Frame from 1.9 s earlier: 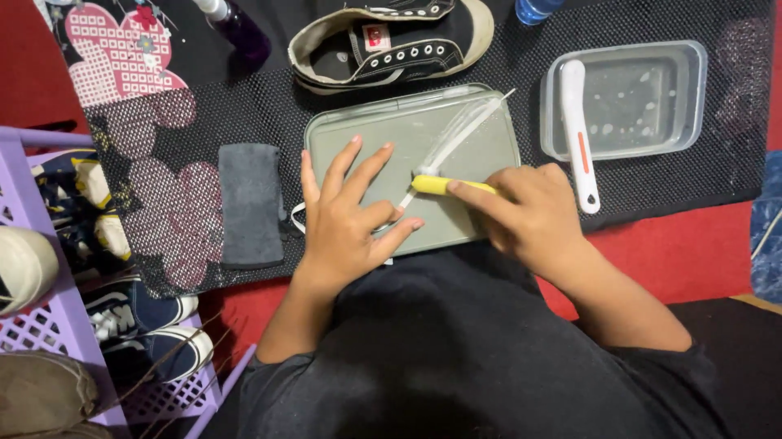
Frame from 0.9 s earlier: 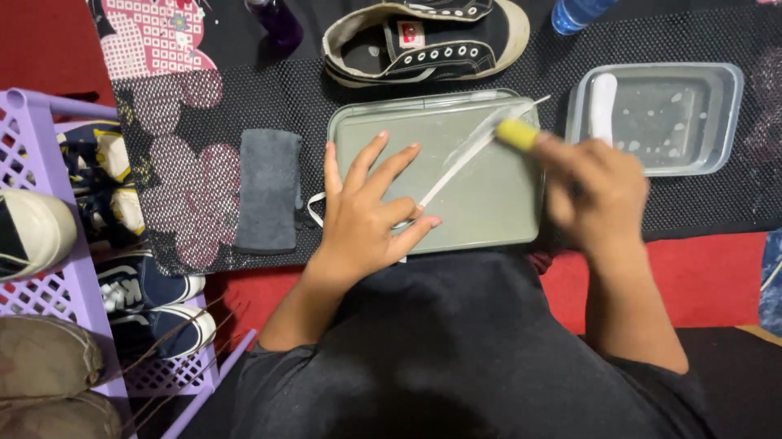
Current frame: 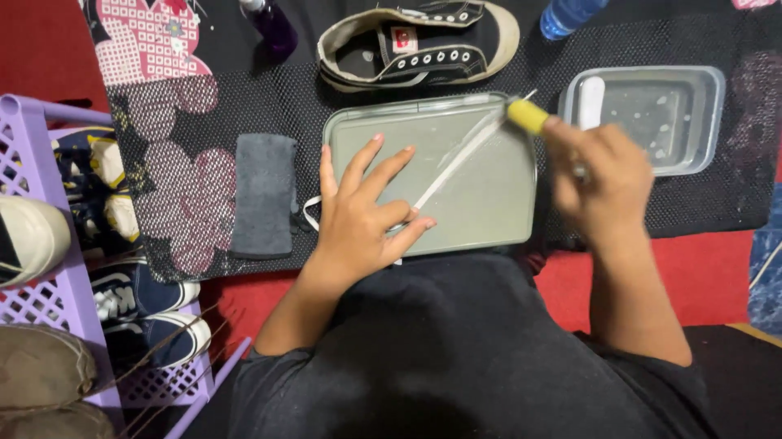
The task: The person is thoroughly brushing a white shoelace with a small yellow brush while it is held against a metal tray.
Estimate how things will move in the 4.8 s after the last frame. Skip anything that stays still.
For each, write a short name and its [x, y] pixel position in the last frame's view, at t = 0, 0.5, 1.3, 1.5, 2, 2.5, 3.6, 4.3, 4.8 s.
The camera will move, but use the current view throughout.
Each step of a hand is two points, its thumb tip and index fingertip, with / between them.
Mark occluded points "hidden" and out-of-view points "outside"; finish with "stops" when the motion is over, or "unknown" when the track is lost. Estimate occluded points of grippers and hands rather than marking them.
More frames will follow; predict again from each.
small yellow brush: [538, 122] [490, 161] [477, 174] [498, 145] [499, 151] [457, 194] [513, 145] [513, 141] [536, 121]
right hand: [554, 141]/[550, 126] [524, 194]/[502, 167] [509, 199]/[488, 181] [527, 171]/[509, 152] [527, 180]/[511, 159] [495, 205]/[467, 192] [555, 185]/[526, 150] [542, 173]/[525, 143] [557, 139]/[550, 120]

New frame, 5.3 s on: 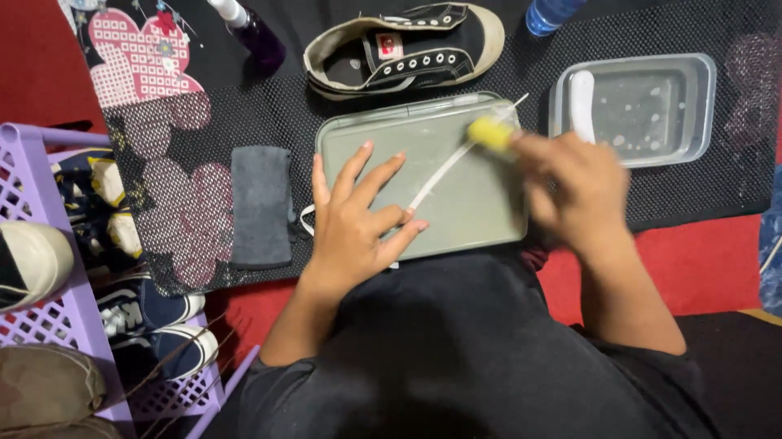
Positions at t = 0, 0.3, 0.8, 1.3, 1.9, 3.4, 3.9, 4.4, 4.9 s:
small yellow brush: [502, 139] [511, 132] [518, 126] [481, 167] [477, 165] [544, 108] [490, 156] [440, 205] [456, 183]
white shoelace: [417, 201] [416, 201] [417, 201] [416, 201] [417, 201] [418, 203] [419, 202] [427, 188] [416, 202]
right hand: [539, 174]/[514, 141] [551, 163]/[524, 141] [542, 144]/[531, 127] [514, 190]/[493, 171] [502, 182]/[487, 167] [570, 126]/[556, 111] [528, 186]/[500, 168] [470, 216]/[447, 203] [489, 200]/[465, 184]

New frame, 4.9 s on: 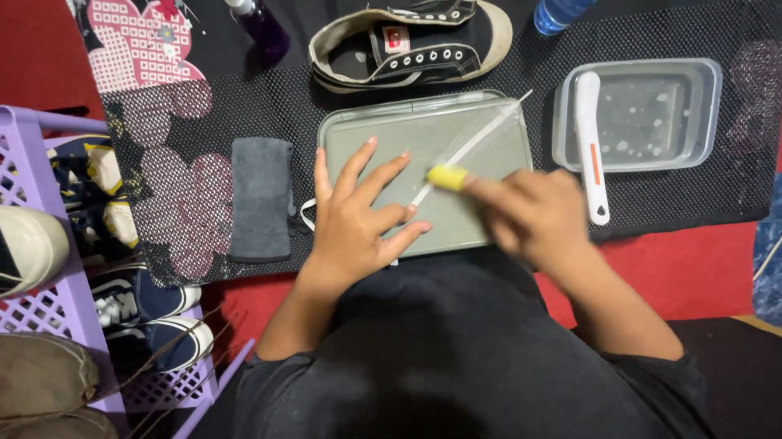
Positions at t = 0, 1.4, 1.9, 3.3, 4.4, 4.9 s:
small yellow brush: [459, 180] [538, 119] [538, 119] [555, 108] [543, 68] [493, 171]
left hand: [433, 224]/[408, 221] [429, 224]/[408, 224] [430, 222]/[409, 222] [395, 221]/[390, 229] [382, 215]/[394, 218] [402, 230]/[395, 215]
right hand: [493, 198]/[469, 181] [567, 150]/[548, 125] [564, 137]/[551, 122] [541, 113]/[535, 100] [547, 88]/[546, 84] [508, 196]/[504, 157]

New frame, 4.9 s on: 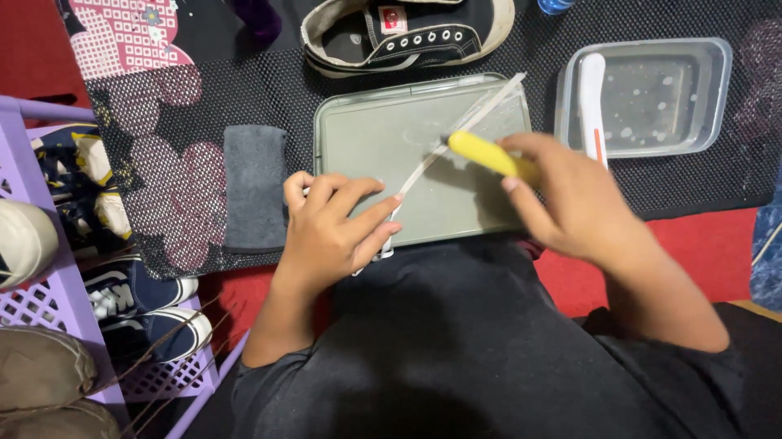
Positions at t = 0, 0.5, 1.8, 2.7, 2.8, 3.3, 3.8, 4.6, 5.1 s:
small yellow brush: [496, 159] [467, 167] [492, 148] [446, 189] [434, 201] [446, 191] [442, 198] [663, 132] [649, 145]
white shoelace: [407, 187] [402, 187] [406, 197] [413, 195] [426, 177] [429, 170] [426, 175] [419, 187] [424, 183]
left hand: [402, 219]/[395, 204] [384, 210]/[390, 209] [364, 225]/[355, 193] [407, 210]/[407, 208] [408, 212]/[405, 210] [406, 210]/[395, 219] [405, 211]/[396, 218] [395, 213]/[399, 212] [402, 211]/[406, 212]
right hand: [511, 184]/[507, 143] [492, 190]/[478, 162] [515, 170]/[504, 145] [487, 217]/[458, 194] [470, 223]/[445, 204] [472, 211]/[455, 202] [470, 215]/[448, 204] [678, 147]/[676, 136] [656, 168]/[662, 156]

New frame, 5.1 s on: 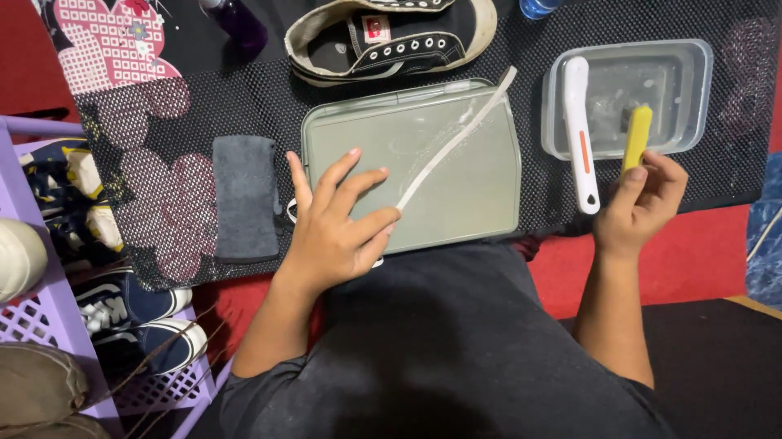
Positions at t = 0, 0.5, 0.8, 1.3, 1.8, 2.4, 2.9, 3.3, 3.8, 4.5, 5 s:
small yellow brush: [634, 148] [634, 154] [641, 148] [443, 206] [452, 185] [438, 199] [459, 168] [480, 148] [452, 185] [498, 140] [434, 213]
white shoelace: [411, 191] [411, 192] [410, 195] [405, 199] [405, 198] [398, 207] [405, 201] [403, 203] [404, 201] [405, 200] [412, 191]
left hand: [390, 220]/[393, 220] [406, 226]/[397, 227] [413, 225]/[397, 227] [415, 235]/[397, 225] [410, 230]/[392, 229] stops
right hand: [641, 170]/[647, 159] [638, 173]/[640, 158] [644, 173]/[652, 155] [470, 221]/[454, 201] [477, 203]/[466, 183] [477, 223]/[455, 202] [477, 184]/[469, 173] [508, 175]/[494, 156] [485, 211]/[462, 192] [516, 179]/[520, 168] [466, 232]/[444, 214]

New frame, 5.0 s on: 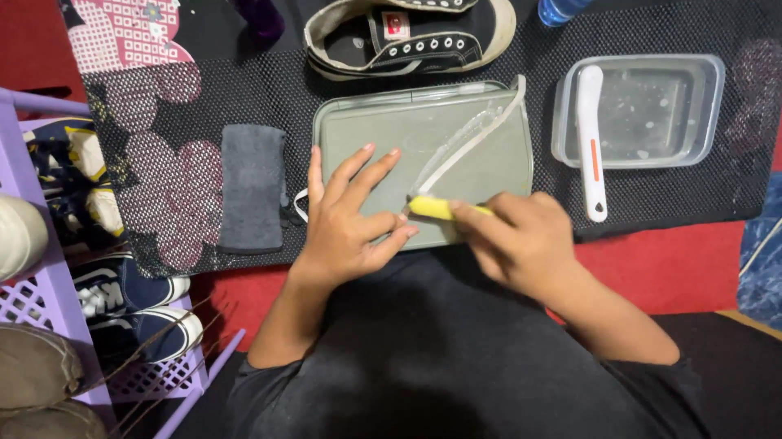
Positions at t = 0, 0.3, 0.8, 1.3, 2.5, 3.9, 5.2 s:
small yellow brush: [445, 210] [473, 184] [447, 193] [509, 136] [515, 130] [452, 203] [477, 171]
white shoelace: [425, 187] [416, 198] [408, 205] [414, 198] [414, 199] [406, 210] [411, 203]
right hand: [476, 230]/[455, 212] [497, 209]/[487, 196] [478, 227]/[465, 194] [527, 162]/[520, 144] [537, 159]/[527, 136] [481, 221]/[461, 205] [504, 192]/[488, 173]

